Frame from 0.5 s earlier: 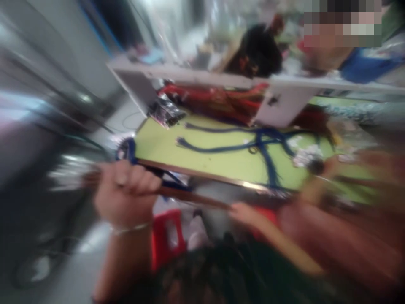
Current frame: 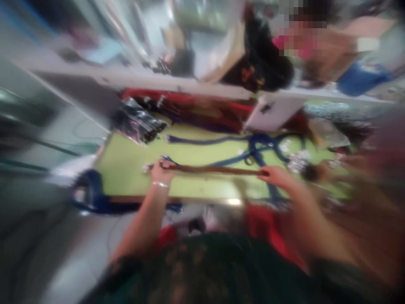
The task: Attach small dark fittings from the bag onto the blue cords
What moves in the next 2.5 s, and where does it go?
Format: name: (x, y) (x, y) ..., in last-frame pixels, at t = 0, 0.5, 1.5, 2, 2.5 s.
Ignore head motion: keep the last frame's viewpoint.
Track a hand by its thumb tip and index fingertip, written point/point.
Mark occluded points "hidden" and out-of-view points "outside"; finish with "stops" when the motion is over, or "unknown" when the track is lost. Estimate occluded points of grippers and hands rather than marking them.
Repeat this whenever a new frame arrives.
brown cord bundle: (215, 170) (215, 155) (208, 136) (210, 143) (211, 136)
left hand: (160, 160)/(160, 164) (176, 145)/(177, 148) (181, 132)/(181, 131) (176, 131)/(181, 135) (176, 131)/(177, 132)

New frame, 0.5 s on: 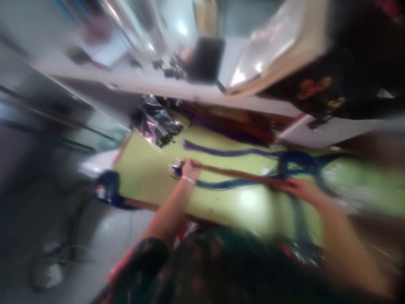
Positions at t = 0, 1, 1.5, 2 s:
brown cord bundle: (234, 174) (229, 148) (229, 157) (232, 147)
left hand: (190, 155)/(191, 161) (198, 140)/(199, 138) (193, 138)/(197, 142) (193, 136)/(193, 138)

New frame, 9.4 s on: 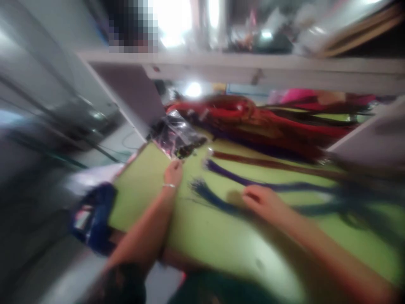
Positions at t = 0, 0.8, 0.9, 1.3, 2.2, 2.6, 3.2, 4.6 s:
small dark fittings: hidden hidden hidden (180, 149) (206, 174) (206, 178) (208, 176) (311, 200)
left hand: (180, 163)/(183, 162) (193, 154)/(191, 150) (194, 155)/(192, 152) (185, 151)/(185, 145) (207, 180)/(206, 169) (206, 179)/(206, 167) (208, 179)/(208, 168) (313, 204)/(311, 194)
right hand: (245, 197)/(242, 197) (240, 212)/(236, 210) (240, 212)/(236, 210) (240, 211)/(237, 209) (217, 195)/(217, 197) (211, 192)/(212, 195) (238, 190)/(239, 195) (351, 207)/(343, 207)

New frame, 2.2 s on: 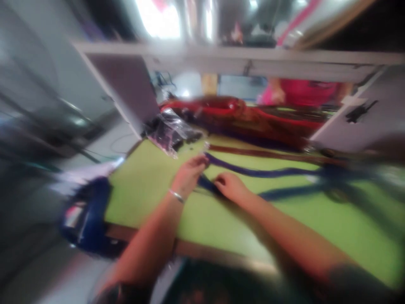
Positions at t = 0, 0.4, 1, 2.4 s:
small dark fittings: (205, 160) (205, 164) (207, 163) (300, 179)
left hand: (206, 166)/(205, 156) (205, 164)/(204, 154) (207, 165)/(206, 156) (302, 182)/(300, 174)
right hand: (216, 182)/(216, 185) (209, 181)/(210, 185) (235, 174)/(237, 178) (333, 180)/(327, 182)

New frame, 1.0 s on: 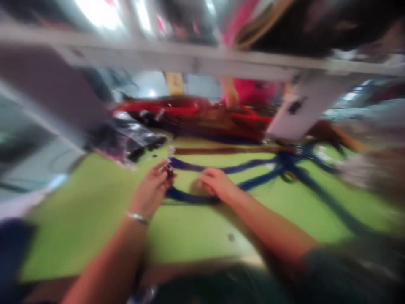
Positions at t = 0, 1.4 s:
small dark fittings: (169, 171) (260, 170)
left hand: (169, 174)/(168, 163) (262, 172)/(260, 165)
right hand: (201, 177)/(203, 181) (284, 166)/(280, 169)

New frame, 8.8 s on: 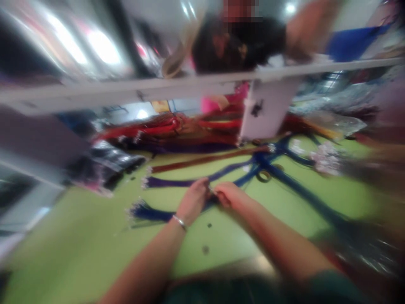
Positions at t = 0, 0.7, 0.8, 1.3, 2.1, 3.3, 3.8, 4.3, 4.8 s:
small dark fittings: (210, 190) (210, 186) (210, 187) (210, 185) (210, 187) (206, 193) (203, 195) (199, 192) (172, 190)
right hand: (216, 191)/(219, 193) (216, 191)/(218, 193) (216, 192)/(219, 193) (214, 187)/(216, 190) (214, 189)/(213, 189) (210, 192)/(206, 194) (207, 193)/(205, 198) (201, 190)/(203, 193) (175, 191)/(175, 193)

